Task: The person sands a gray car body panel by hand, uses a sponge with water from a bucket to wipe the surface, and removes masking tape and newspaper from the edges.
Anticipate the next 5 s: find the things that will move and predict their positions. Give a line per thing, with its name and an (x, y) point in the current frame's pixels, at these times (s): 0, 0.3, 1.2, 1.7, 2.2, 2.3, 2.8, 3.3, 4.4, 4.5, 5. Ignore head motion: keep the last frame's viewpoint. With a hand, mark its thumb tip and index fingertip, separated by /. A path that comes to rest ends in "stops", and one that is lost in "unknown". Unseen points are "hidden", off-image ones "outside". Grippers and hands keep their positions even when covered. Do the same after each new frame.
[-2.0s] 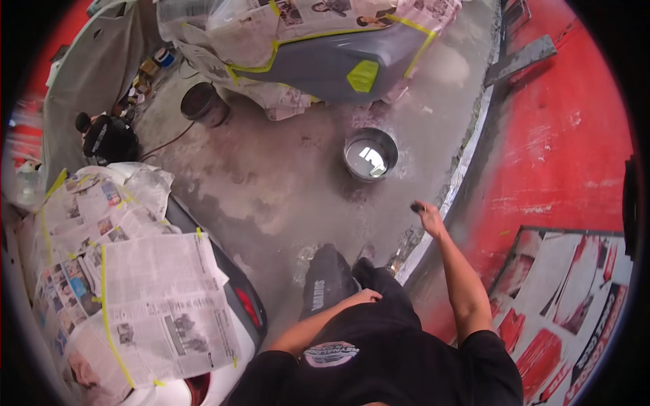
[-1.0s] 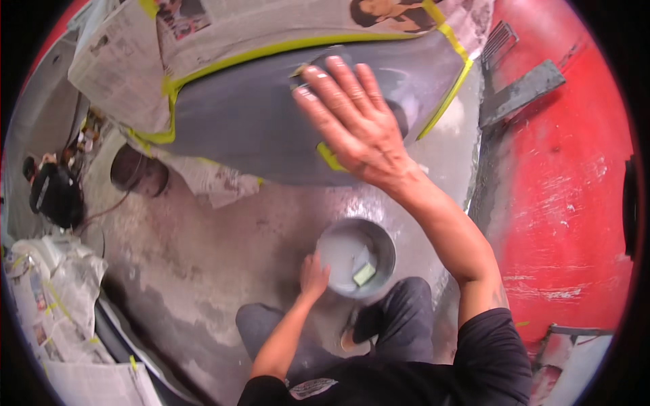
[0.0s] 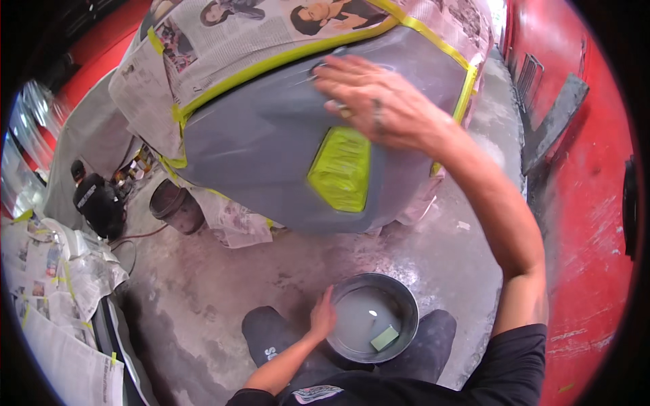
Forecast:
dark folded sandpaper pad: (331, 73) (316, 69) (398, 51) (417, 45) (424, 63) (448, 66) (419, 53) (434, 89) (405, 152) (407, 158) (393, 118)
right hand: (340, 101)/(329, 76) (333, 93)/(324, 68) (392, 67)/(395, 41) (393, 65)/(401, 41) (410, 83)/(417, 66) (429, 71)/(435, 58) (406, 72)/(418, 52) (422, 97)/(433, 79) (378, 172)/(403, 138) (374, 178)/(398, 143) (377, 161)/(385, 126)

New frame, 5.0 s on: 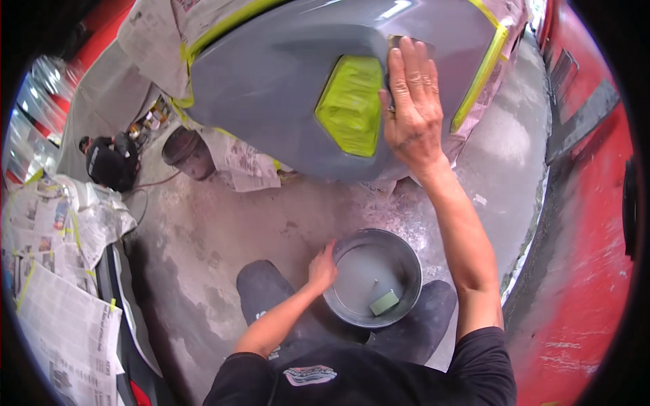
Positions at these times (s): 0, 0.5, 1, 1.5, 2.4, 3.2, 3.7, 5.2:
dark folded sandpaper pad: (408, 55) (377, 190) (408, 171) (412, 58) (340, 26) (245, 61) (229, 98) (203, 103)
left hand: (330, 263)/(332, 241) (360, 222)/(350, 198) (365, 218)/(371, 205) (374, 250)/(379, 237) (379, 247)/(381, 241) (366, 248)/(379, 240) (369, 251)/(382, 243) (371, 251)/(385, 244)
right hand: (391, 100)/(399, 61) (394, 188)/(388, 171) (396, 165)/(396, 157) (384, 44)/(396, 27) (346, 24)/(325, 13) (253, 66)/(228, 56) (238, 113)/(223, 102) (215, 116)/(202, 105)

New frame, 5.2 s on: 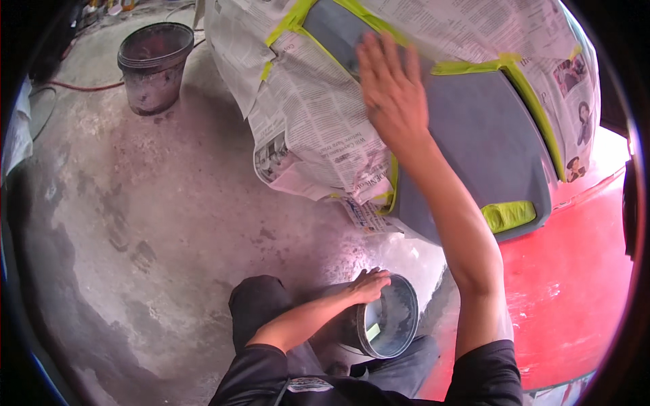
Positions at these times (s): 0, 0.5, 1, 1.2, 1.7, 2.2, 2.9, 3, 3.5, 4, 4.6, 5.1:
dark folded sandpaper pad: (386, 59) (383, 105) (350, 126) (353, 69) (353, 57) (338, 39) (333, 40) (312, 15) (316, 21) (335, 35) (321, 30) (388, 73)
left hand: (375, 290)/(387, 286) (382, 267)/(379, 248) (357, 137)/(332, 109) (392, 92)/(371, 62) (380, 63)/(361, 34) (371, 46)/(353, 25) (357, 42)/(341, 21) (345, 28)/(330, 11) (343, 23)/(330, 9) (357, 41)/(343, 21) (363, 43)/(343, 21) (416, 90)/(399, 57)
right hand: (381, 91)/(379, 57) (386, 129)/(380, 109) (399, 180)/(393, 165) (424, 248)/(423, 238) (398, 312)/(407, 297) (394, 317)/(401, 302) stops

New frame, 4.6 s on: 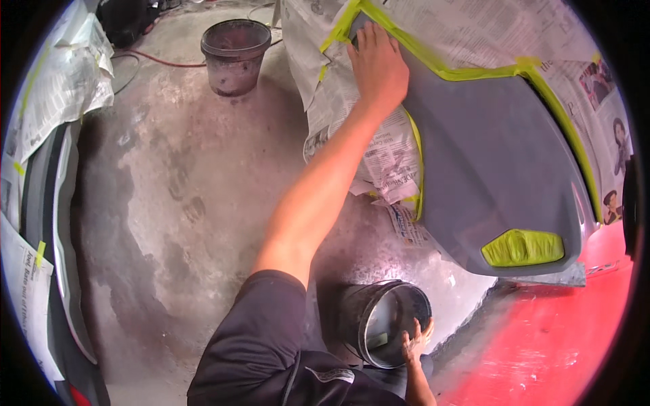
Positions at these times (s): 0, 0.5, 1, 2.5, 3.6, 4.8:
dark folded sandpaper pad: (366, 39) (419, 78) (361, 38) (422, 89) (368, 104) (387, 120)
left hand: (403, 51)/(386, 31) (446, 95)/(431, 64) (400, 46)/(383, 29) (446, 102)/(428, 72) (365, 106)/(370, 100) (389, 146)/(379, 123)
right hand: (405, 336)/(417, 322) (407, 332)/(419, 319) (405, 331)/(416, 319) (406, 332)/(416, 320) (409, 331)/(418, 320) (439, 266)/(438, 256)

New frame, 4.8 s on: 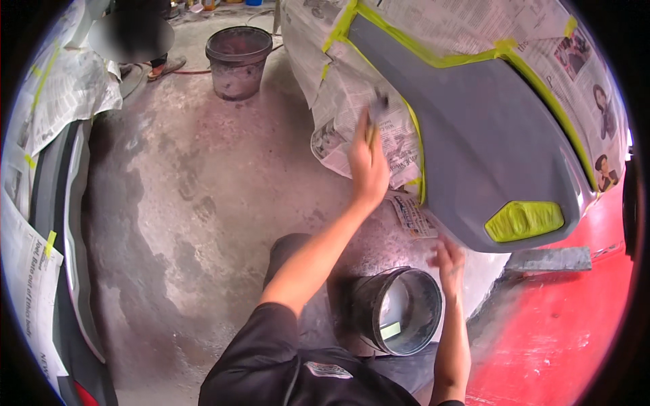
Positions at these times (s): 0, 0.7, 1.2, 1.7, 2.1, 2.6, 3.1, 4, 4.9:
dark folded sandpaper pad: (378, 108) (397, 75) (359, 43) (371, 51) (358, 48) (354, 35) (409, 90) (440, 141) (433, 110)
left hand: (381, 131)/(371, 111) (414, 78)/(386, 62) (371, 48)/(358, 35) (382, 54)/(374, 44) (369, 51)/(362, 40) (380, 41)/(362, 32) (430, 99)/(397, 81) (446, 155)/(432, 124) (449, 138)/(430, 111)
right hand: (439, 246)/(437, 237) (417, 326)/(426, 318) stops

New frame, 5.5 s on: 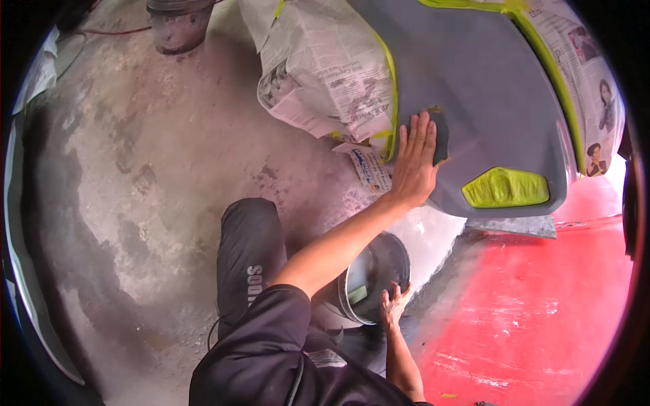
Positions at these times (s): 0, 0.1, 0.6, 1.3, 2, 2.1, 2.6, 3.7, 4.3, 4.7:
dark folded sandpaper pad: (433, 136) (425, 71) (440, 90) (418, 186) (447, 85) (427, 57) (426, 61) (368, 276) (358, 276) (359, 275)
left hand: (441, 143)/(427, 108) (444, 106)/(425, 70) (450, 99)/(426, 65) (411, 209)/(419, 178) (375, 236)/(377, 215) (374, 241)/(370, 226) (373, 245)/(373, 236) (398, 131)/(395, 125) (396, 118)/(395, 118) (398, 117)/(397, 115)
right hand: (386, 292)/(393, 282) (385, 291)/(393, 282) (385, 290)/(393, 281) (418, 251)/(407, 238) (426, 76)/(435, 74) (410, 52)/(425, 46) (407, 65)/(425, 64) (363, 271)/(369, 272) (355, 281)/(359, 278) (354, 281)/(359, 277)

